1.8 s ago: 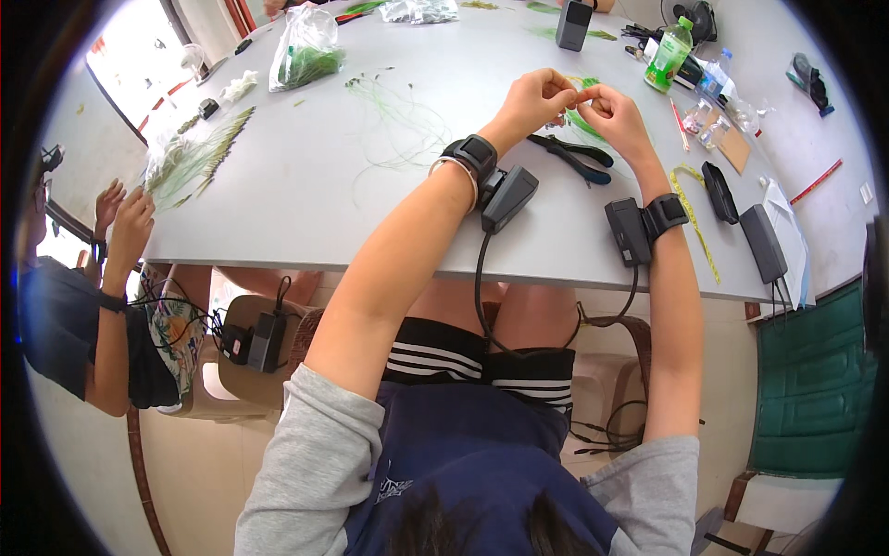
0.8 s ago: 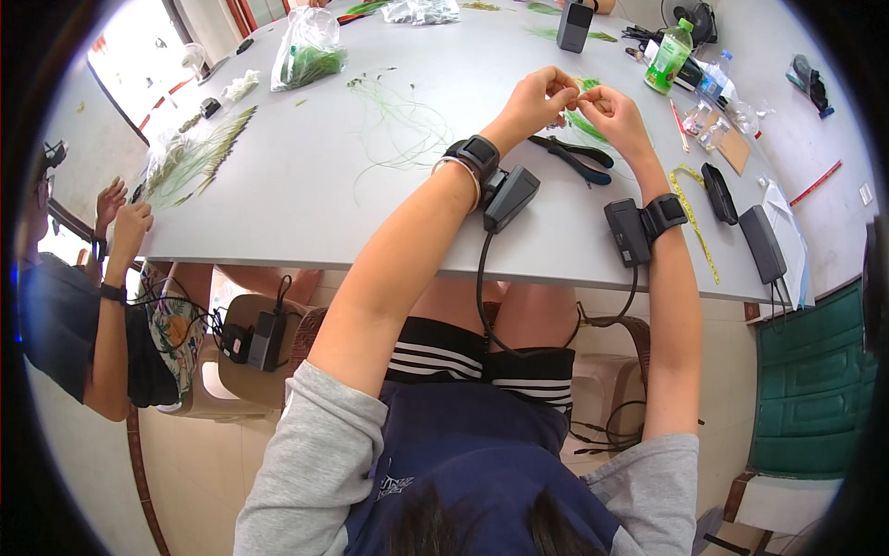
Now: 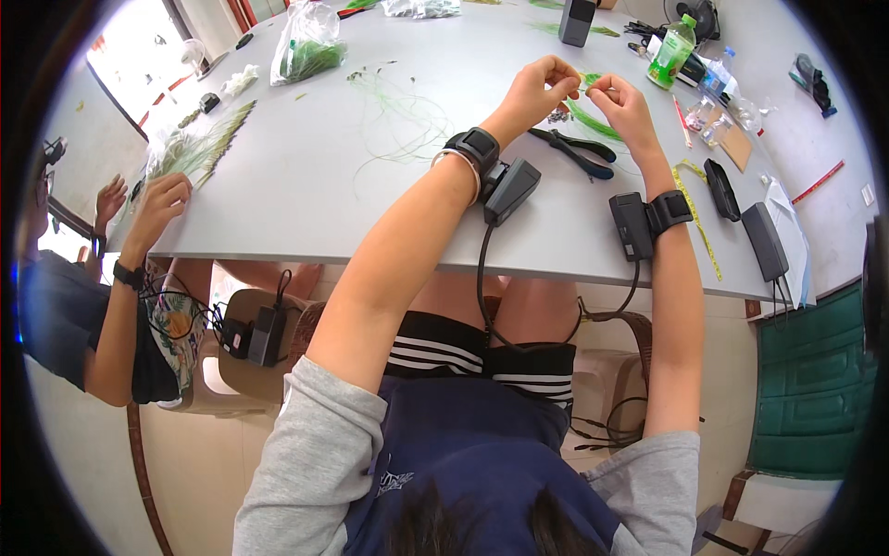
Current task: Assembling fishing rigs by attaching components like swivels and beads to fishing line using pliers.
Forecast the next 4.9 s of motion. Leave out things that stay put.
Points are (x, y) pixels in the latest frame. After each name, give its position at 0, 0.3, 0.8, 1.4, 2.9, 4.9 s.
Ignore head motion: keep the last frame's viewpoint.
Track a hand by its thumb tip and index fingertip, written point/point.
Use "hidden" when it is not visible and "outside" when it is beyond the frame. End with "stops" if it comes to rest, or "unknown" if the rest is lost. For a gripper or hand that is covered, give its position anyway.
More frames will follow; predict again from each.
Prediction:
left hand: (577, 81)/(576, 80) (577, 82)/(576, 81) (576, 81)/(576, 80) (578, 84)/(576, 83) (572, 78)/(569, 76) (562, 68)/(555, 61)

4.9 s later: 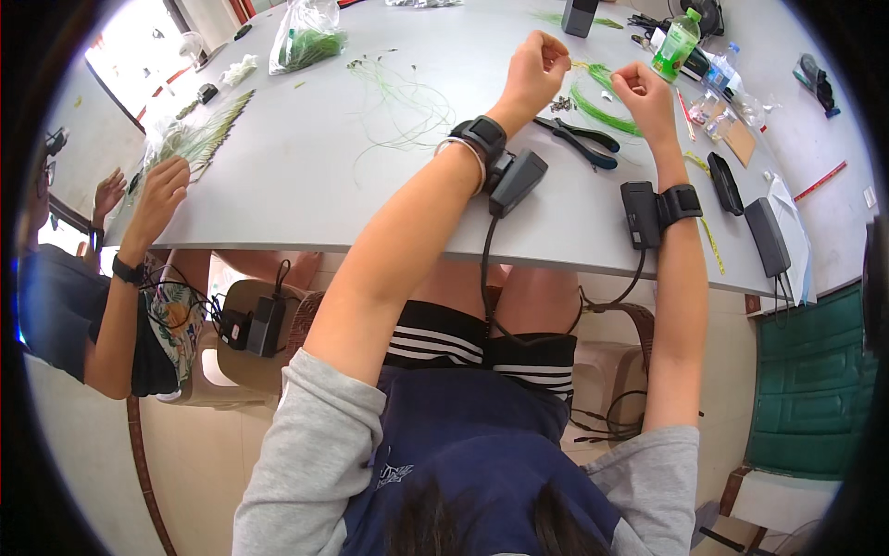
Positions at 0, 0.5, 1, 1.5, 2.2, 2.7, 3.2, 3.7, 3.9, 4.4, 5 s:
left hand: (568, 58)/(561, 51) (582, 71)/(575, 63) (576, 70)/(571, 63) (586, 71)/(580, 65) (580, 71)/(576, 65) (572, 71)/(569, 65) (570, 78)/(568, 71) (569, 74)/(566, 70) (575, 76)/(572, 71) stops
right hand: (610, 80)/(613, 79) (591, 81)/(593, 69) (654, 84)/(643, 64) (593, 76)/(600, 74) (594, 83)/(595, 75) (607, 75)/(605, 64) (617, 71)/(592, 63) (645, 115)/(645, 110) (671, 117)/(694, 109) (612, 75)/(582, 85) (600, 85)/(600, 95)

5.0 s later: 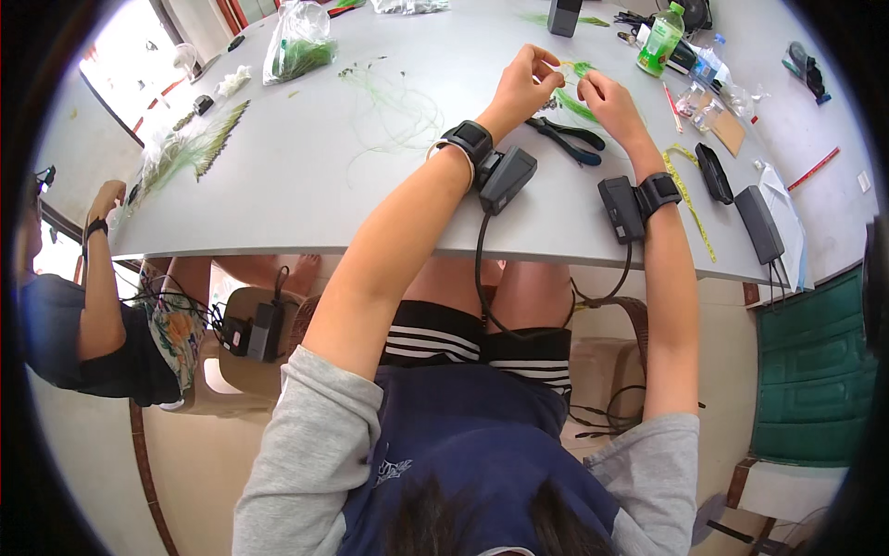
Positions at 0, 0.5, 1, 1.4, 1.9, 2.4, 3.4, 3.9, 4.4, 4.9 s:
right hand: (583, 81)/(585, 92) (583, 88)/(596, 96) (586, 88)/(604, 95) (588, 88)/(607, 97) (593, 83)/(606, 97) (694, 90)/(706, 87) (581, 82)/(584, 80) (581, 85)/(598, 94) stops

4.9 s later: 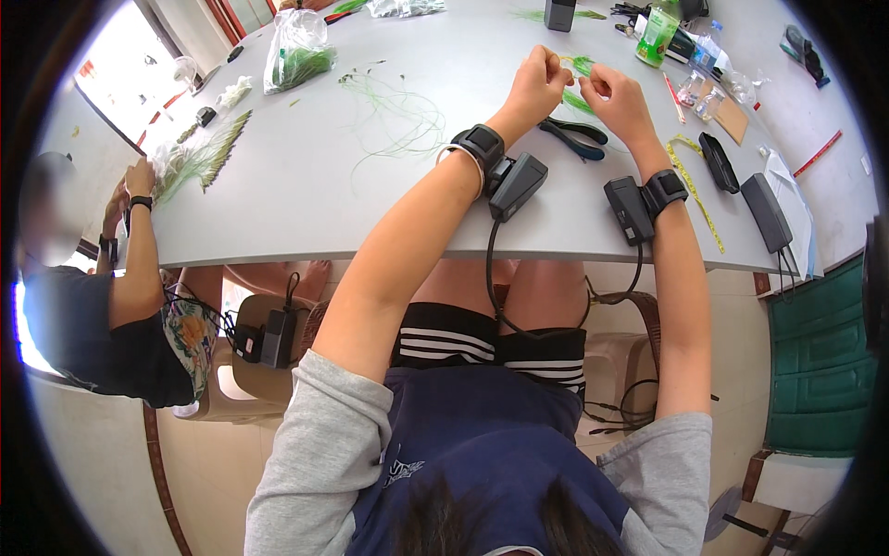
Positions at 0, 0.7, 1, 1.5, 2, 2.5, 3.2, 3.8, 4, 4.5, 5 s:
right hand: (582, 80)/(602, 90) (582, 79)/(602, 90) (584, 78)/(604, 90) (583, 77)/(605, 92) (583, 77)/(605, 90) (581, 79)/(604, 91) (578, 78)/(604, 91) (577, 81)/(607, 95) (578, 81)/(609, 96) (583, 84)/(602, 94) (662, 71)/(668, 72)

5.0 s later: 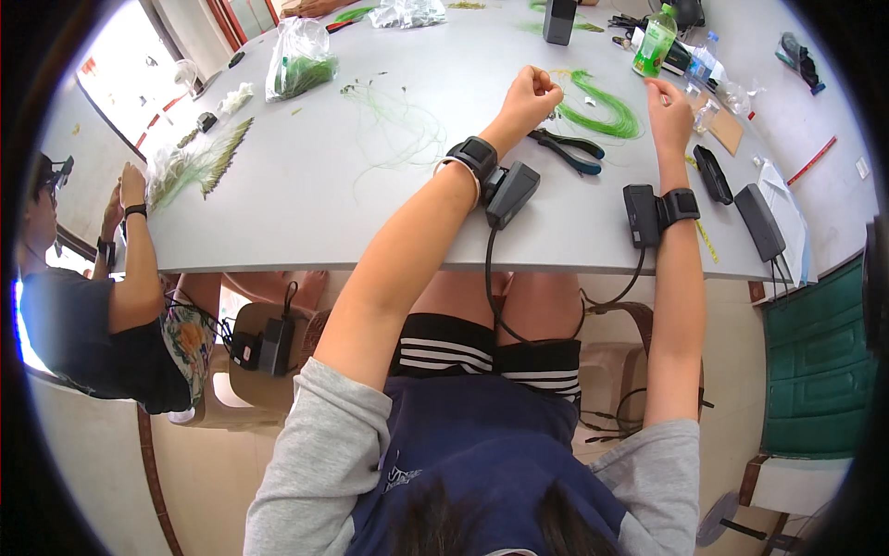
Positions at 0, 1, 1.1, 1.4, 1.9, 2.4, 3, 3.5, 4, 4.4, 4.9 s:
right hand: (659, 85)/(664, 85) (582, 103)/(584, 102) (586, 103)/(588, 101) (581, 95)/(584, 91) (576, 101)/(580, 97) (586, 102)/(587, 90) (580, 100)/(578, 92) (592, 82)/(576, 92) (576, 97)/(595, 105) (579, 102)/(601, 108) (579, 96)/(604, 105)

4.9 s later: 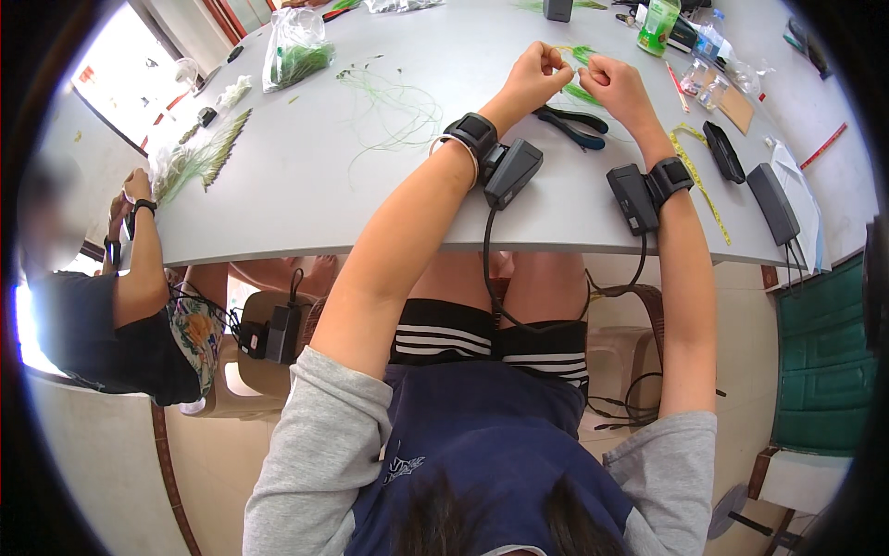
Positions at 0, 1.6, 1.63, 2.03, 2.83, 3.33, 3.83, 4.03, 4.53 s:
black and teal pliers: (568, 122) (568, 122) (568, 122) (568, 122) (568, 122) (551, 118) (543, 76) (539, 76) (536, 81)
green fishing line strand with swivel: (575, 72) (575, 69) (574, 69) (576, 69) outside (512, 45) (505, 58) stops
left hand: (572, 72)/(559, 62) (571, 67)/(564, 65) (570, 67)/(563, 65) (572, 69)/(563, 67) outside (512, 43)/(491, 40) (501, 56)/(486, 56) (496, 57)/(485, 57) (500, 60)/(494, 60)
right hand: (581, 71)/(608, 80) (580, 70)/(614, 81) (580, 69)/(614, 82) (589, 60)/(616, 79) (558, 73)/(540, 76) (559, 132)/(583, 126) (555, 87)/(574, 89) (545, 89)/(561, 90) (541, 94)/(560, 95)

